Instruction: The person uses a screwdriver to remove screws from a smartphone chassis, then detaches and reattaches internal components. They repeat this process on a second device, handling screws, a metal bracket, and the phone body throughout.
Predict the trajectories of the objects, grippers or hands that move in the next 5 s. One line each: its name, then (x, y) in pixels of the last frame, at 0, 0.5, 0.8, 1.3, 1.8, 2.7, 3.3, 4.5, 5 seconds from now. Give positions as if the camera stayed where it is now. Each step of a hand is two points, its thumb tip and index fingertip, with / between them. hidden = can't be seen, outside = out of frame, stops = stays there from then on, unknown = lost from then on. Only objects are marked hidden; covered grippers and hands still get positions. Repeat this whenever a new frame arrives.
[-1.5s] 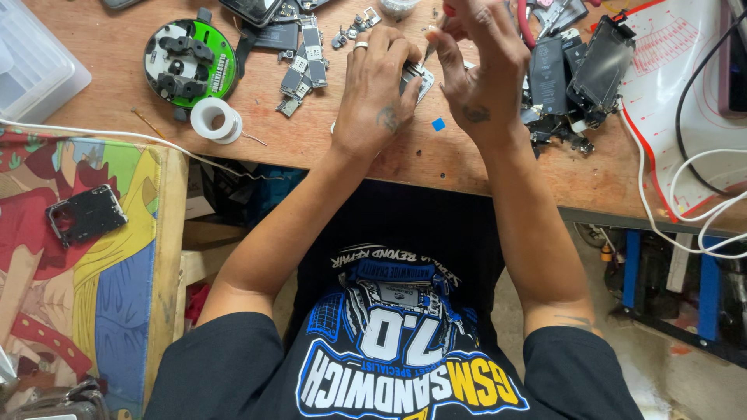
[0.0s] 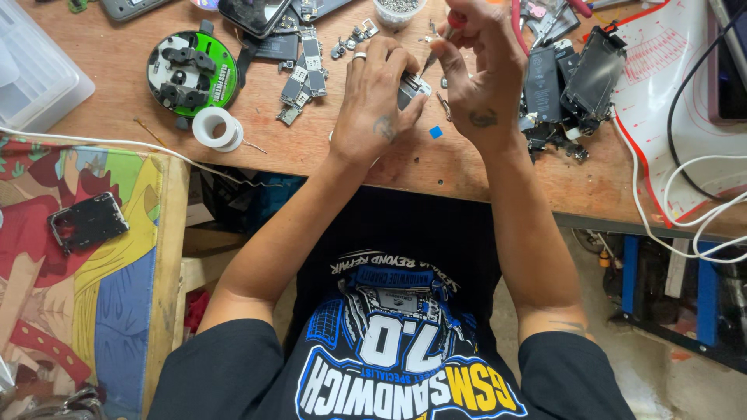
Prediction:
left hand: (422, 101)/(413, 70) (425, 101)/(407, 63) (427, 102)/(405, 65) (426, 103)/(403, 66) (430, 106)/(406, 56) (429, 108)/(403, 69) (429, 108)/(403, 70) (429, 107)/(408, 75) (427, 111)/(417, 63)
right hand: (428, 38)/outside (443, 35)/(459, 2) (449, 35)/(471, 1) (438, 39)/(453, 7) (433, 32)/outside (424, 35)/outside (425, 35)/outside (425, 44)/(440, 5) (441, 43)/(445, 11)

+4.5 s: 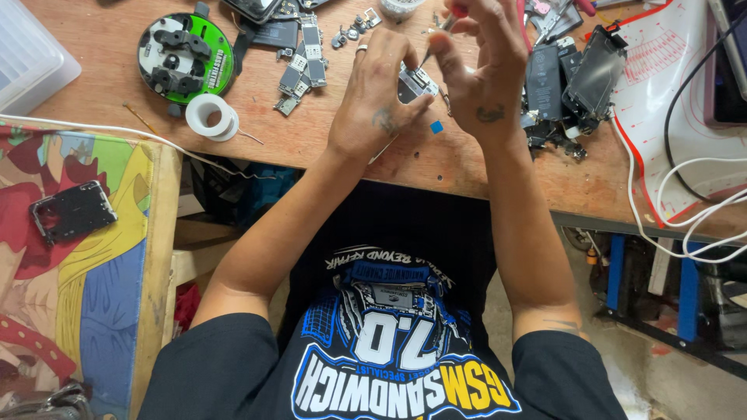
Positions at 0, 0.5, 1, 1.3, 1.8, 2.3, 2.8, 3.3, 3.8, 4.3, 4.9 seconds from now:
red-capped precision screwdriver: (444, 31) (444, 34) (447, 39) (457, 30) (475, 27) (446, 75) (443, 75) (439, 71) (443, 67) (449, 61) (453, 54)
left hand: (432, 100)/(412, 66) (429, 104)/(421, 54) (431, 103)/(421, 53) (431, 102)/(422, 53) (432, 99)/(418, 59) (431, 86)/(422, 54) (433, 107)/(422, 54) (433, 101)/(421, 57) (433, 109)/(421, 58) (431, 107)/(421, 59) (435, 109)/(410, 68)
right hand: (433, 35)/outside (450, 34)/(455, 0) (438, 25)/(454, 0) (471, 19)/(481, 15) (480, 33)/(470, 10) (418, 84)/(426, 67) (425, 77)/(433, 69) (423, 79)/(435, 73) (426, 74)/(440, 68) (440, 71)/(447, 69) (436, 59)/(438, 55)

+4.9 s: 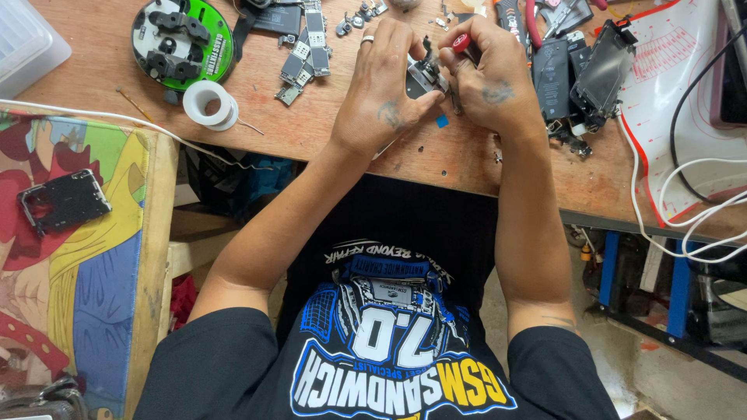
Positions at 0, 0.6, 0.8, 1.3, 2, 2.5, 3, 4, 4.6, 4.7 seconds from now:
red-capped precision screwdriver: (461, 45) (455, 54) (458, 51) (465, 45) (456, 50) (454, 51) (458, 45) (484, 49) stops
left hand: (442, 102)/(418, 58) (443, 87)/(423, 50) (440, 97)/(415, 55) (445, 101)/(418, 60) (440, 100)/(419, 61) (424, 70)/(417, 59) (422, 60)/(416, 56) (405, 42)/(409, 36) (418, 111)/(403, 49) (418, 111)/(400, 50)
right hand: (444, 50)/(446, 46) (423, 73)/(439, 57) (434, 58)/(439, 53) (447, 52)/(446, 50) (438, 56)/(444, 40) (437, 61)/(442, 43) (442, 50)/(444, 42) (463, 60)/(467, 46) (473, 62)/(466, 54) (474, 55)/(469, 51)

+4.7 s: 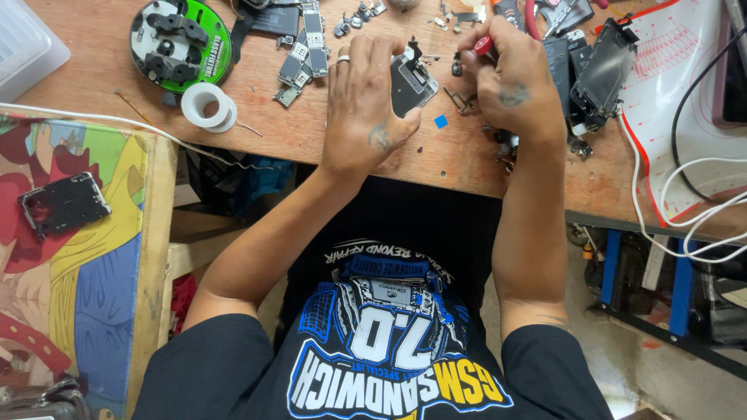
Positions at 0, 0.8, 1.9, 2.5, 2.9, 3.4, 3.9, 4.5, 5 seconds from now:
red-capped precision screwdriver: (483, 48) outside (537, 3) (484, 58) (454, 60) outside (466, 49) (461, 60) (489, 39)
white phone screen assembly: (389, 102) (382, 100) (383, 101) (385, 107) (383, 105) (380, 111) (383, 115) (395, 97) (403, 82)
thin metal screen backplate: hidden hidden (384, 103) (386, 109) (384, 107) (380, 113) (383, 118) (395, 101) (403, 85)
left hand: (417, 112)/(399, 51) (403, 80)/(384, 53) (368, 55)/(380, 18) (371, 62)/(382, 28) (368, 58)/(375, 28) (370, 64)/(382, 35) (375, 66)/(388, 40) (379, 51)/(384, 13) (360, 33)/(391, 8)
right hand: (473, 56)/(468, 52) (444, 10)/(448, 6) outside/(491, 2) (471, 55)/(462, 50) (443, 52)/(446, 55) outside (419, 68)/(425, 38) (432, 67)/(438, 48) (438, 35)/(446, 29)

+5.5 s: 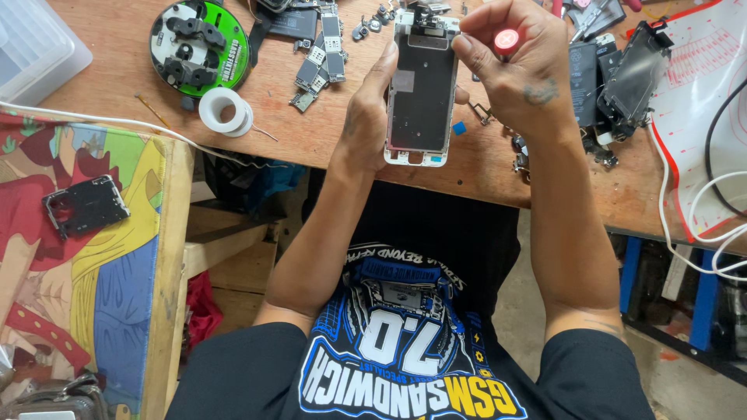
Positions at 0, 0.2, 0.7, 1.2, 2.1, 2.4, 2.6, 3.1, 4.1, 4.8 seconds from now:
red-capped precision screwdriver: (505, 43) (492, 48) (502, 133) (479, 157) (482, 178) (489, 182) (504, 165) (507, 134) (511, 143) (494, 138)
white phone screen assembly: (421, 90) (416, 93) (414, 87) (414, 88) (413, 87) (410, 87) (408, 84) (406, 82) (412, 85) (413, 87)
thin metal screen backplate: (421, 93) (416, 96) (414, 88) (415, 89) (420, 81) (423, 82) (422, 77) (420, 79) (420, 88) (414, 94)
left hand: (386, 54)/(442, 54) (382, 45)/(442, 54) (379, 43)/(434, 57) (378, 44)/(433, 59) (374, 49)/(420, 45) (379, 59)/(416, 60) (374, 62)/(412, 53) (379, 66)/(413, 47) (373, 63)/(436, 73) (370, 64)/(433, 65)
right hand: (458, 41)/(465, 30) (449, 51)/(458, 35) (449, 130)/(470, 107) (433, 151)/(451, 126) (451, 131)/(446, 122) (455, 126)/(455, 124) (452, 129)/(476, 90) (456, 124)/(461, 112) (454, 137)/(474, 120) (437, 143)/(461, 131)

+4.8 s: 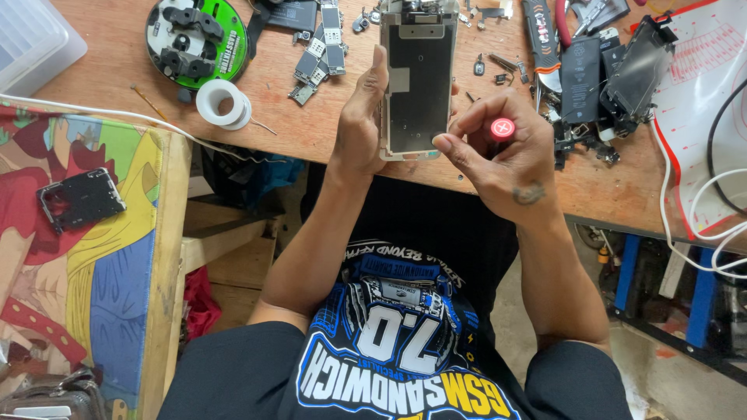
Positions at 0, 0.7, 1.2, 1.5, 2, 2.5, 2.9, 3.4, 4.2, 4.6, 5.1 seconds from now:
red-capped precision screwdriver: (500, 133) (584, 90) (555, 55) (551, 53) (543, 51) (539, 50) (537, 50) (532, 52) stops
white phone screen assembly: (417, 82) (426, 97) (427, 101) stops
thin metal screen backplate: (418, 89) (426, 109) stops
left hand: (374, 57)/(438, 59) (383, 76)/(446, 70) (389, 74)/(449, 77) (389, 74)/(451, 77) (391, 72)/(450, 79) (395, 69)/(439, 82) (395, 69)/(446, 92) (394, 68)/(447, 86) stops
right hand: (441, 139)/(466, 126) (633, 87)/(644, 73) (573, 47)/(604, 51) (577, 39)/(599, 46) (583, 28)/(575, 42) (531, 54)/(567, 35) (545, 44)/(559, 29) (530, 47)/(555, 24) (534, 50)/(562, 24) (534, 47)/(555, 27) (548, 51)/(556, 34)

